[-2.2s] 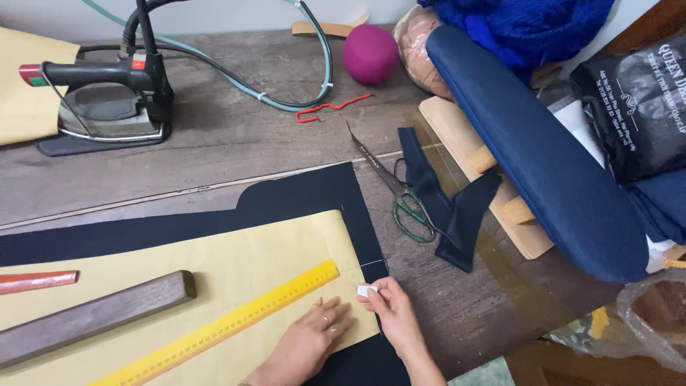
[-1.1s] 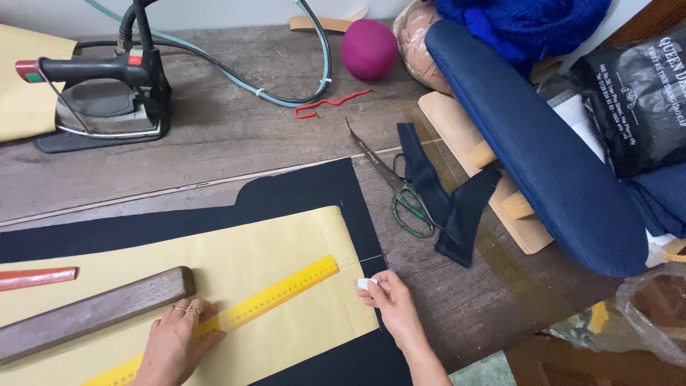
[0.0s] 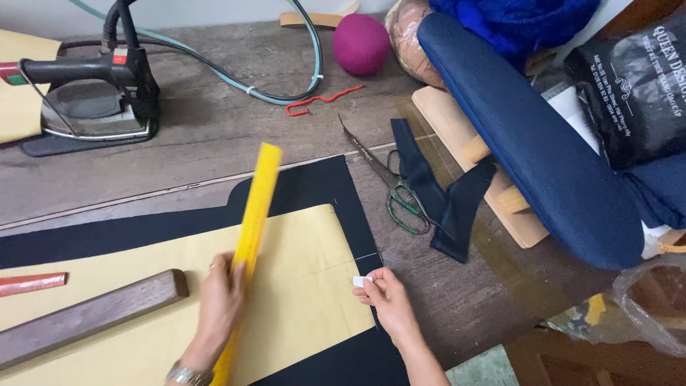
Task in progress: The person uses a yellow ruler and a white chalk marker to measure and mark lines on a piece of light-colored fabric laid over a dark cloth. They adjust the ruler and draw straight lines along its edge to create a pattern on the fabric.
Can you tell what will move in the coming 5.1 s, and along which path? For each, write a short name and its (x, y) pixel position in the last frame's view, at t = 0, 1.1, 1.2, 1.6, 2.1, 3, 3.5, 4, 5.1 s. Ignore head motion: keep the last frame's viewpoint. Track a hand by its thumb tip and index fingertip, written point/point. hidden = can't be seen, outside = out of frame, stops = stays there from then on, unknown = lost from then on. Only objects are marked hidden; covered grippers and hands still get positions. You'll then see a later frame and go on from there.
yellow ruler: (244, 266) (341, 260) (349, 261) (356, 258) (362, 260) (364, 255) stops
white tailor's chalk: (361, 281) (365, 282) (376, 281) (400, 289) (404, 329) (393, 350) stops
left hand: (243, 266)/(238, 264) (343, 296)/(337, 241) (348, 290)/(342, 239) (355, 279)/(346, 236) (354, 283)/(347, 231) (355, 286)/(343, 233) stops
right hand: (365, 280)/(366, 283) (371, 281)/(372, 284) (381, 281)/(381, 284) (405, 290)/(404, 294) (411, 332)/(409, 334) (397, 352)/(398, 353) stops

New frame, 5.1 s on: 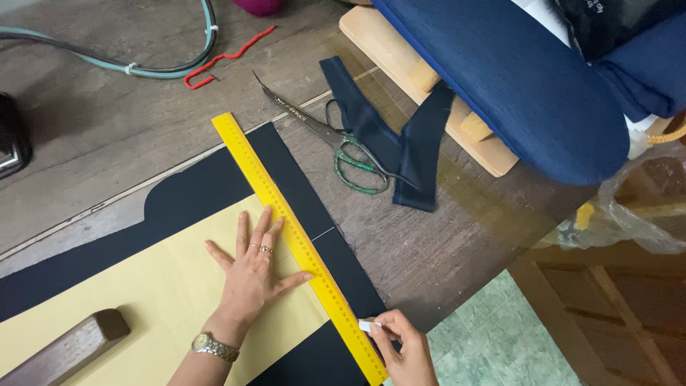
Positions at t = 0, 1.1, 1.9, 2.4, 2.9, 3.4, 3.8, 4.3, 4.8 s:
yellow ruler: (299, 242) (298, 242) (296, 247) (292, 243) (298, 246) (301, 250) (286, 261) stops
white tailor's chalk: (367, 326) (348, 326) (272, 168) (260, 158) (367, 338) (358, 327) (329, 353) (327, 296) (332, 290)
left hand: (312, 277)/(282, 219) (314, 276)/(280, 217) (313, 290)/(284, 219) (316, 294)/(288, 229) (319, 288)/(288, 218) (305, 305)/(282, 280) (306, 324)/(289, 305) (329, 317)/(278, 284) (298, 325)/(285, 311)
right hand: (372, 327)/(375, 328) (353, 324)/(358, 326) (276, 169)/(273, 162) (261, 165)/(257, 159) (367, 336)/(368, 340) (363, 329)/(366, 329) (331, 353)/(334, 351) (332, 295)/(333, 297) (337, 289)/(337, 293)

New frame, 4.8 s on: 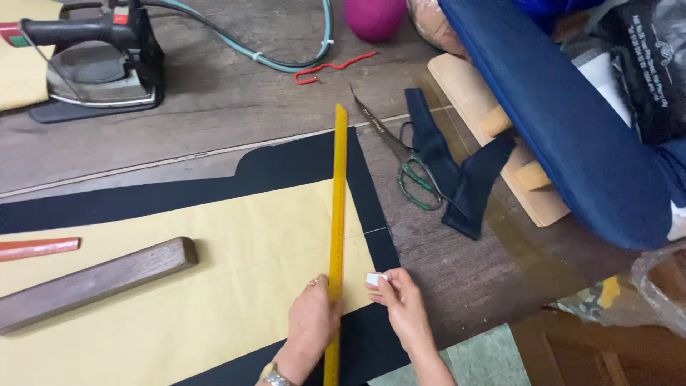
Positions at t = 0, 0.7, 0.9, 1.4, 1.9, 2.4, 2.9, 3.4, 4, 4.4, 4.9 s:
yellow ruler: (337, 247) (179, 339) (184, 344) (210, 347) (203, 354) (199, 358) (264, 330) (271, 324) (276, 330) stops
white tailor's chalk: (375, 279) (373, 281) (375, 279) (368, 296) (370, 299) (371, 299) (404, 305) (395, 309) (389, 303) stops
left hand: (336, 303)/(327, 287) (100, 372)/(92, 359) (133, 368)/(127, 350) (168, 361)/(143, 365) outside/(153, 374) (273, 338)/(289, 322) (320, 322)/(332, 307) (323, 322)/(337, 307) (335, 309)/(367, 294) (332, 317)/(345, 293) (334, 314)/(346, 292)
right hand: (381, 279)/(379, 283) (380, 281)/(379, 284) (381, 279)/(381, 282) (373, 298)/(375, 299) (377, 303)/(378, 302) (377, 304)/(378, 303) (410, 311)/(408, 311) (399, 312)/(401, 306) (386, 308)/(393, 301) (384, 303)/(386, 303) (380, 309)/(386, 305)

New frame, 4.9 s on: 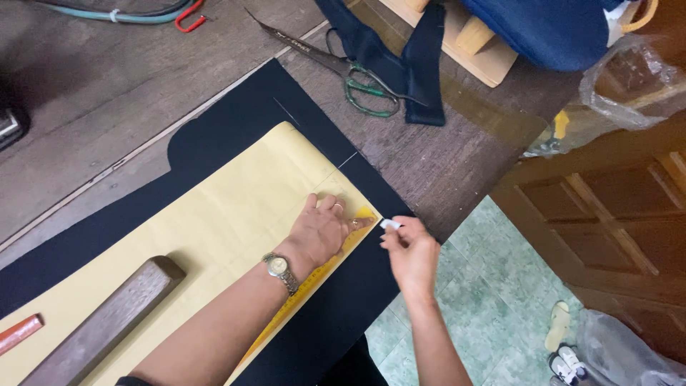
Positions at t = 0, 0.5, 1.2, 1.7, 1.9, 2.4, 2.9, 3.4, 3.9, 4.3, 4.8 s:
yellow ruler: (297, 299) (296, 300) (294, 300) (294, 300) (293, 300) (289, 298) (278, 310) (286, 306) (282, 313) (275, 317) (268, 322)
white tailor's chalk: (390, 224) (391, 224) (389, 224) (388, 222) (384, 224) (329, 287) (373, 252) (359, 252) (340, 274) (285, 338) (338, 285)
left hand: (344, 256)/(346, 232) (343, 254)/(361, 223) (351, 251)/(363, 227) (341, 240)/(351, 242) (340, 239)/(350, 241) (336, 241)/(362, 223) (290, 297)/(285, 304) (274, 307)/(299, 285) (274, 300)/(310, 274) (271, 297)/(308, 278) (267, 328)/(260, 330)
right hand: (383, 231)/(388, 224) (389, 230)/(392, 220) (389, 229)/(392, 219) (385, 225)/(387, 220) (383, 228)/(384, 222) (326, 288)/(328, 285) (371, 258)/(373, 246) (357, 259)/(359, 247) (335, 283)/(338, 271) (283, 338)/(286, 333) (335, 297)/(335, 280)

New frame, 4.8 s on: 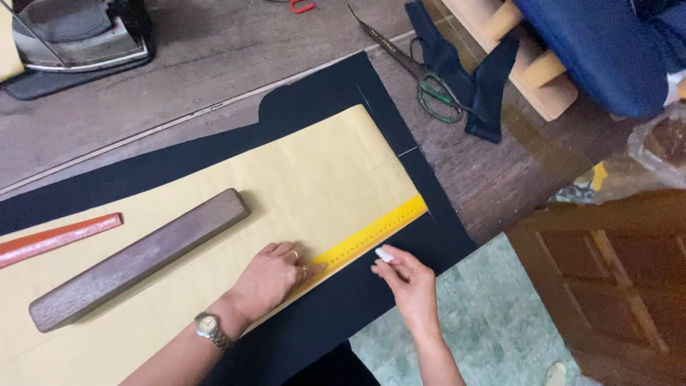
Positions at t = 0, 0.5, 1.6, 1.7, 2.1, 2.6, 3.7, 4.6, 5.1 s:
yellow ruler: (314, 273) (312, 277) (298, 280) (297, 281) (296, 283) (287, 289) stops
white tailor's chalk: (384, 255) (370, 264) (344, 276) (335, 280) (265, 336) (315, 306) (307, 303) (295, 305) (307, 299)
left hand: (313, 277)/(304, 280) (288, 277)/(328, 268) (268, 297)/(273, 297) (267, 298)/(273, 296) (266, 305)/(298, 288) (250, 332)/(267, 306) (238, 318)/(267, 317) (239, 319)/(271, 309) (239, 322)/(274, 306)
right hand: (380, 264)/(381, 251) (370, 266)/(371, 260) (340, 280)/(343, 272) (331, 285)/(334, 277) (264, 333)/(268, 328) (313, 313)/(317, 301) (303, 307)/(308, 296) (292, 310)/(297, 299) (304, 304)/(308, 294)

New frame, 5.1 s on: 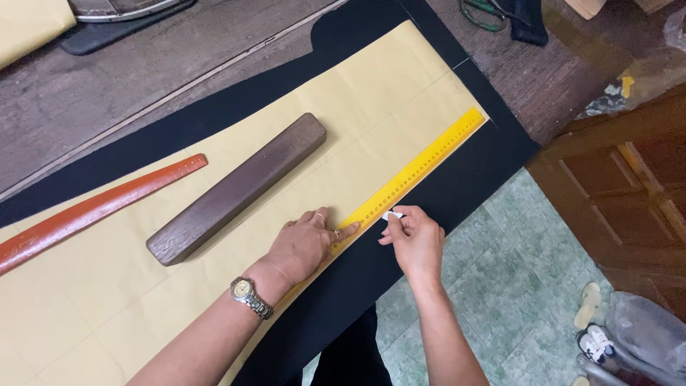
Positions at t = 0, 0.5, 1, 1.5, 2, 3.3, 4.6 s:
yellow ruler: (363, 217) (363, 216) (363, 220) (358, 224) (354, 227) (351, 226) (310, 261)
white tailor's chalk: (392, 216) (383, 224) (329, 281) (357, 252) (346, 259) (338, 262) (355, 271)
left hand: (327, 250)/(357, 232) (329, 250)/(353, 235) (331, 251)/(354, 233) (296, 276)/(320, 249) (293, 283)/(316, 262) (293, 275)/(321, 252) (253, 325)/(272, 292)
right hand: (391, 220)/(391, 212) (381, 228)/(381, 221) (330, 279)/(330, 275) (354, 252)/(356, 247) (345, 264)/(346, 252) (336, 268)/(337, 258) (356, 273)/(357, 267)

